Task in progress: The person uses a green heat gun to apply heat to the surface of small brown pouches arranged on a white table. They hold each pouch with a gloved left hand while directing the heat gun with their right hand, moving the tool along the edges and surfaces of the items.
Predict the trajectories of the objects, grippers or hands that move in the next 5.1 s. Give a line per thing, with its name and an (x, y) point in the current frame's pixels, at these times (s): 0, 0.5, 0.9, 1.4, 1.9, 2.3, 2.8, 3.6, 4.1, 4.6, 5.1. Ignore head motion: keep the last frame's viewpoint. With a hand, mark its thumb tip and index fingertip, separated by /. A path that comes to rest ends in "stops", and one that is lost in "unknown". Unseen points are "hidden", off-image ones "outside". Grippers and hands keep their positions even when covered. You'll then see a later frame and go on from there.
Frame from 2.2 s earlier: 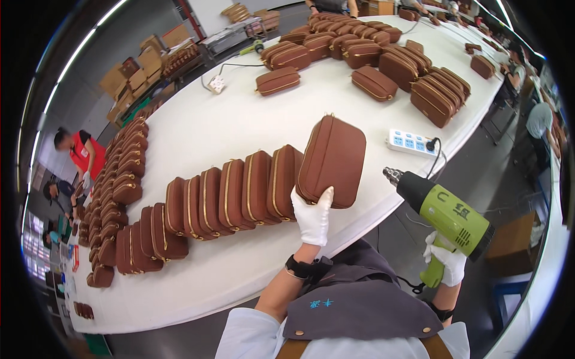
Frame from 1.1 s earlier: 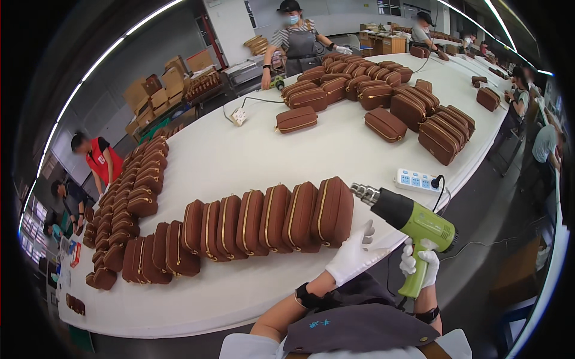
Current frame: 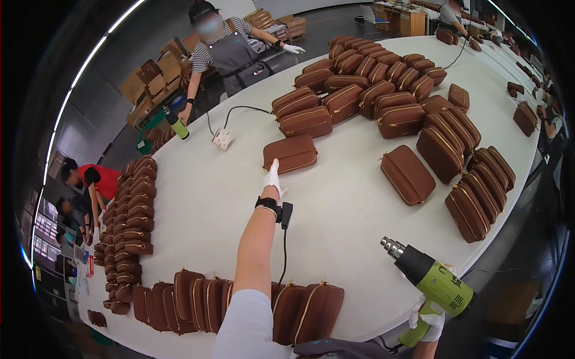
green heat gun: (437, 284) (438, 277) (454, 302) (407, 304) (414, 302) (434, 285) (427, 277) (420, 291) (397, 279) (447, 243) (452, 262)
brown zippered pouch: (290, 153) (304, 162) (355, 256) (357, 249) (366, 256) (369, 259) (367, 260) (370, 254) (368, 255) (365, 256) (370, 257)
left hand: (277, 158)/(268, 170) (284, 156)/(285, 155) (364, 235)/(359, 217) (319, 251)/(315, 241) (346, 244)/(341, 246) (352, 249)/(343, 249) (341, 298)/(338, 289) (349, 282)/(348, 281) (331, 280)/(323, 270) (323, 255)/(327, 256) (374, 245)/(355, 230)
right hand: (423, 316)/(421, 295) (427, 311)/(429, 288) (432, 339)/(441, 312) (395, 336)/(397, 320) (401, 336)/(408, 314) (430, 320)/(432, 299) (440, 304)/(433, 289) (432, 317)/(425, 303) (413, 308)/(412, 289) (449, 277)/(446, 263) (455, 294)/(454, 277)

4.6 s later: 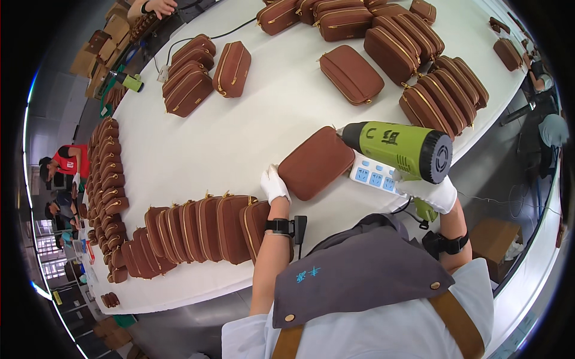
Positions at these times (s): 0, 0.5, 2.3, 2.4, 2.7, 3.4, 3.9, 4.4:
green heat gun: (395, 147) (404, 170) (403, 183) (402, 181) (391, 182) (392, 181) (397, 148) (396, 150)
brown zippered pouch: (315, 162) (318, 162) (296, 181) (296, 182) (313, 169) stops
left hand: (271, 164)/(277, 165) (319, 149)/(299, 134) (316, 217)/(267, 200) (315, 217)/(268, 201) (315, 224)/(295, 212) (304, 188)/(276, 190) (305, 178)/(273, 183) (301, 176)/(281, 180)
right hand: (400, 187)/(397, 170) (410, 209)/(409, 189) (420, 223)/(411, 190) (419, 223)/(410, 191) (408, 220)/(398, 196) (403, 218)/(397, 198) (404, 189)/(400, 169) (408, 187)/(403, 167)

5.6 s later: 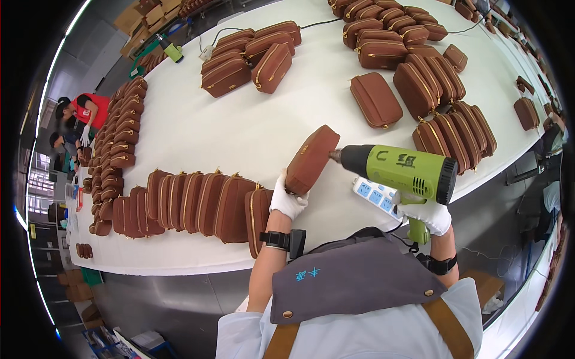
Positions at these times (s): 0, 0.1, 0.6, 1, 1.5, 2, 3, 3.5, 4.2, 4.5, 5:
green heat gun: (401, 169) (410, 163) (416, 169) (400, 184) (396, 200) (384, 213) (370, 211) (386, 190) (388, 220) (390, 214) (398, 168)
brown zippered pouch: (312, 160) (311, 163) (321, 159) (323, 163) (327, 161) (331, 156) (332, 152) (332, 149) (343, 150) (332, 153) (329, 156)
left hand: (282, 168)/(296, 173) (292, 168)/(287, 170) (318, 183)/(282, 163) (316, 188)/(284, 165) (320, 184)/(291, 162) (324, 177)/(299, 160) (324, 174)/(297, 148) (333, 172)/(308, 144) (336, 173)/(320, 151) (326, 181)/(307, 159) (327, 186)/(304, 158)
right hand: (400, 208)/(400, 187) (405, 205)/(405, 185) (411, 212)/(411, 193) (402, 229)/(401, 207) (407, 233)/(402, 219) (401, 252)/(393, 226) (383, 245)/(385, 214) (386, 242)/(394, 206) (405, 246)/(399, 227) (403, 246)/(397, 230) (402, 207)/(405, 184)

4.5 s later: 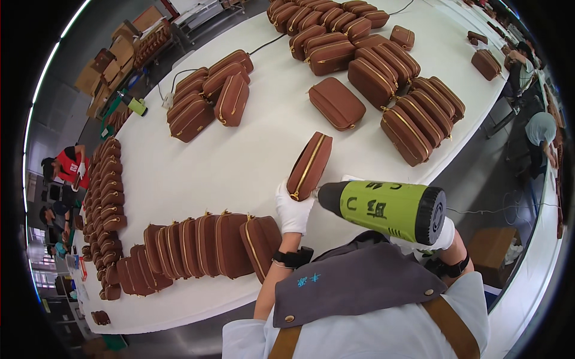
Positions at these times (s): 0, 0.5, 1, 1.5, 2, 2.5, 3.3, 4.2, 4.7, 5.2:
green heat gun: (379, 206) (373, 162) (364, 146) (373, 143) (362, 148) (379, 138) (406, 176) (404, 171) (437, 173) (427, 185)
brown zippered pouch: (309, 166) (307, 170) (309, 164) (310, 168) (302, 181) (310, 167) (313, 191) (296, 190) (298, 179) (302, 192)
left hand: (311, 195)/(288, 179) (313, 199)/(284, 179) (318, 183)/(291, 159) (318, 178)/(284, 154) (314, 175)/(289, 151) (321, 175)/(286, 152) (321, 211)/(298, 192) (275, 188)/(282, 178) (272, 181)/(292, 172) (273, 188)/(289, 182)
right hand: (401, 232)/(390, 219) (388, 197)/(384, 175) (382, 190)/(375, 160) (386, 185)/(382, 157) (372, 178)/(376, 175) (385, 179)/(384, 161) (427, 208)/(423, 197) (416, 209)/(409, 189) (433, 215)/(430, 193) (433, 213)/(430, 191)

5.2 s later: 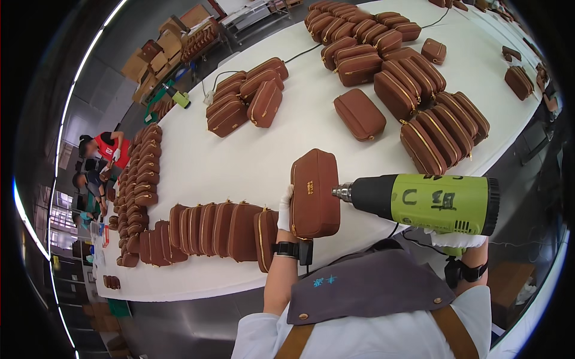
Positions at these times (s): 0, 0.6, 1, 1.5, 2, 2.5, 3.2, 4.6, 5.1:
green heat gun: (429, 201) (415, 197) (393, 180) (381, 172) (378, 169) (394, 193) (398, 216) (410, 168) (405, 156)
brown zippered pouch: (314, 194) (319, 205) (326, 206) (326, 206) (326, 206) (325, 207) (319, 200) (318, 185) (316, 185)
left hand: (288, 186)/(304, 183) (308, 197)/(301, 187) (326, 182)/(315, 172) (316, 169)/(314, 174) (314, 170)/(313, 171) (313, 169)/(312, 171) (335, 222)/(325, 224) (324, 212)/(286, 191) (323, 203)/(287, 183)
right hand: (432, 232)/(432, 208) (427, 232)/(422, 212) (401, 213)/(398, 197) (391, 203)/(387, 188) (392, 202)/(387, 189) (405, 223)/(401, 208) (417, 244)/(409, 224) (417, 211)/(409, 193) (416, 198)/(409, 174)

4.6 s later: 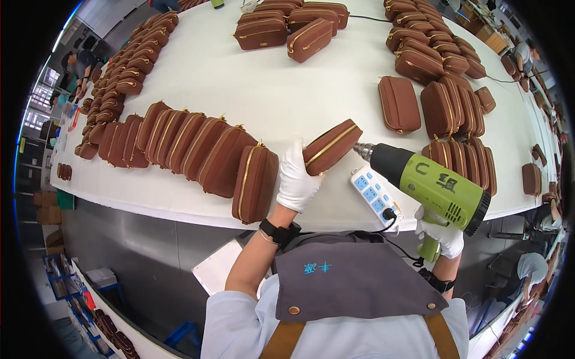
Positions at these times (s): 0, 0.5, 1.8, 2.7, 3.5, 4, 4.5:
green heat gun: (433, 186) (435, 172) (459, 164) (459, 196) (438, 171) (399, 153) (366, 132)
brown zippered pouch: (332, 147) (334, 147) (381, 158) (368, 111) (313, 178) (309, 191) (297, 189)
left hand: (322, 176)/(296, 136) (328, 168)/(307, 130) (377, 162)/(374, 131) (364, 132)/(352, 103) (302, 183)/(281, 176) (297, 203)/(285, 194) (360, 169)/(339, 140)
right hand: (419, 227)/(420, 207) (425, 215)/(429, 190) (441, 206)/(449, 183) (441, 229)/(448, 210) (439, 203)/(424, 183) (412, 185)/(392, 173) (357, 149)/(343, 148)

